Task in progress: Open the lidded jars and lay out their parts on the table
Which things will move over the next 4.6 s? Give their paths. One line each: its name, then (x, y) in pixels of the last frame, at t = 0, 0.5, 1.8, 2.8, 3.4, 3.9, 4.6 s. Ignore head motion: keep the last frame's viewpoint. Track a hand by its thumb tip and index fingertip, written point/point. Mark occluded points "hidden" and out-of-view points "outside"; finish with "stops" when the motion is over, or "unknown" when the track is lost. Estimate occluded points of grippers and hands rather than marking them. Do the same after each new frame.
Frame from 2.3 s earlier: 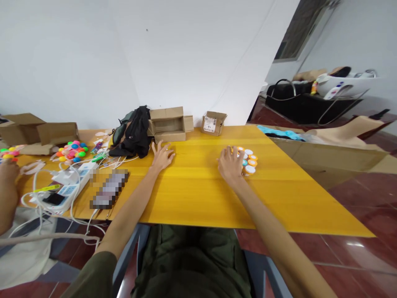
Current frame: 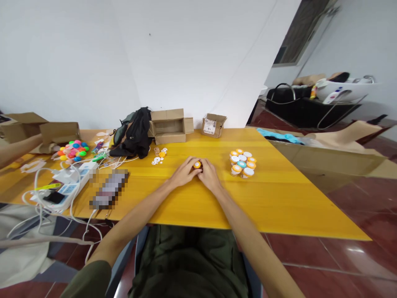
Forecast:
small clear plastic jar: (198, 168) (196, 165) (195, 164) hidden hidden hidden (197, 158)
white round lid cap: (197, 164) (191, 164) (190, 164) (193, 167) (193, 166) (193, 165) (188, 159)
orange lid shell: (197, 166) (192, 164) (191, 164) (193, 167) (193, 166) (193, 165) (190, 159)
left hand: (199, 169)/(202, 161) (195, 169)/(195, 162) (196, 169)/(192, 163) (198, 172)/(193, 166) (197, 173)/(193, 160) (196, 170)/(192, 158) (189, 156)/(191, 157)
right hand: (198, 169)/(193, 164) (192, 168)/(195, 163) (193, 164)/(193, 160) (192, 167)/(188, 162) (190, 168)/(189, 163) (194, 164)/(190, 159) (200, 159)/(199, 155)

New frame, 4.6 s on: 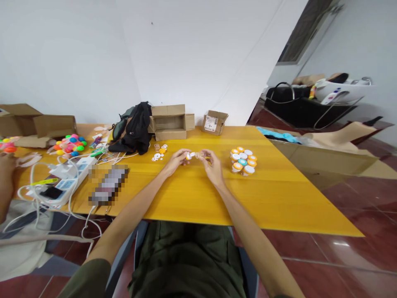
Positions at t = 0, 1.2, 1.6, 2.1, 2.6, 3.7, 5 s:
small clear plastic jar: (197, 155) (192, 146) stops
white round lid cap: (188, 156) (191, 161) (193, 162) (194, 163) (193, 163) (200, 158) (201, 157)
orange lid shell: (189, 156) (191, 161) (193, 162) (194, 164) (193, 164) (200, 159) (201, 158)
left hand: (189, 153)/(190, 154) (195, 165)/(192, 160) (195, 162)/(192, 160) (194, 162)/(193, 163) (192, 163)/(193, 165) (192, 160)/(189, 159) (196, 166)/(194, 161)
right hand: (199, 156)/(198, 152) (192, 162)/(191, 158) (189, 165)/(190, 161) (189, 167)/(189, 163) (188, 167)/(190, 165) (198, 161)/(197, 156) (195, 159)/(196, 166)

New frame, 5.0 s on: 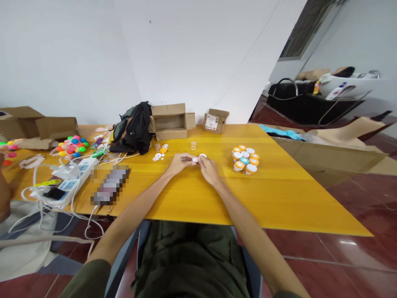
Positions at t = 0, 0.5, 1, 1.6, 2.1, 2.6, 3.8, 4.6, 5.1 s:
white round lid cap: (203, 156) (203, 156) (203, 156) (203, 156) (203, 156) (203, 156) (203, 156) (200, 157) (194, 160)
orange lid shell: (203, 157) (203, 157) (203, 157) (203, 157) (203, 157) (203, 157) hidden (200, 159) (194, 160)
left hand: (197, 165)/(195, 161) (193, 160)/(194, 159) (192, 161)/(196, 155) (196, 163)/(197, 163) (195, 163)/(197, 162) (192, 163)/(196, 165) (190, 162)/(193, 155) (189, 159)/(193, 155) (194, 164)/(195, 159)
right hand: (196, 158)/(197, 165) (198, 155)/(198, 164) (197, 157)/(197, 164) (195, 157)/(201, 166) (194, 157)/(200, 166) (193, 162)/(200, 168) (195, 163)/(191, 162) (199, 161)/(197, 156) (188, 163)/(192, 159)

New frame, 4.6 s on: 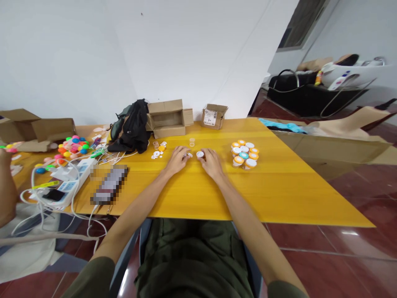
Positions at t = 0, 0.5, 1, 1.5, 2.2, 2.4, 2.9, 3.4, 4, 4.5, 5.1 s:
orange lid shell: (200, 156) (193, 157) (194, 158) (193, 157) (192, 156) (191, 156) (191, 155) (192, 158) (193, 159) (192, 155) (191, 156)
left hand: (189, 156)/(192, 152) (194, 161)/(194, 156) (193, 161)/(193, 154) (193, 161)/(194, 153) (192, 161)/(195, 153) (192, 161)/(195, 153) (191, 159)/(193, 154) (194, 162)/(195, 155) (195, 164)/(197, 157) (191, 159)/(194, 153) (192, 159)/(194, 155)
right hand: (198, 157)/(196, 152) (188, 161)/(192, 156) (189, 159)/(192, 156) (189, 159)/(190, 155) (192, 159)/(190, 154) (192, 158)/(191, 153) (200, 157)/(196, 155) (197, 158)/(192, 159) (196, 159)/(194, 162) stops

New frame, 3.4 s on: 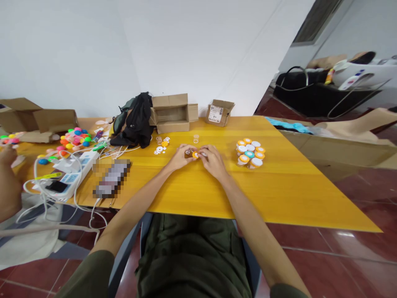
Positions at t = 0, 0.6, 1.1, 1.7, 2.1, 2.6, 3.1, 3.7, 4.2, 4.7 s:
left hand: (196, 159)/(198, 152) (197, 160)/(199, 153) (194, 156)/(196, 150) (194, 155)/(197, 152) (196, 155)/(197, 153) (196, 155)/(197, 154) (196, 159)/(198, 155) (197, 160)/(198, 155) (193, 154)/(193, 151) (191, 160)/(190, 159)

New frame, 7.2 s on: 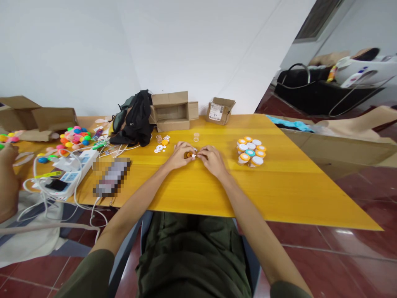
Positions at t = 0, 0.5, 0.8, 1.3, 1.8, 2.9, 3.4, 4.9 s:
small clear plastic jar: (196, 137) (196, 137) (196, 137) (196, 137) (196, 137) (196, 137) (196, 137) (188, 137)
white round lid cap: hidden (204, 153) (204, 152) (203, 150) (203, 150) (200, 152) (199, 147) (195, 142)
orange lid shell: (189, 155) (190, 155) (190, 154) (190, 156) (190, 154) hidden hidden (189, 142)
left hand: (194, 159)/(196, 156) (194, 160)/(196, 158) (193, 159)/(196, 156) (196, 160)/(198, 160) (192, 157)/(195, 156) (197, 157)/(198, 151) (193, 148)/(197, 143) (187, 142)/(188, 136)
right hand: (198, 155)/(193, 158) (201, 152)/(197, 155) (203, 153)/(199, 154) (202, 154)/(198, 154) (201, 154)/(198, 155) (197, 156)/(195, 153) (197, 150)/(193, 147) (193, 144)/(190, 140)

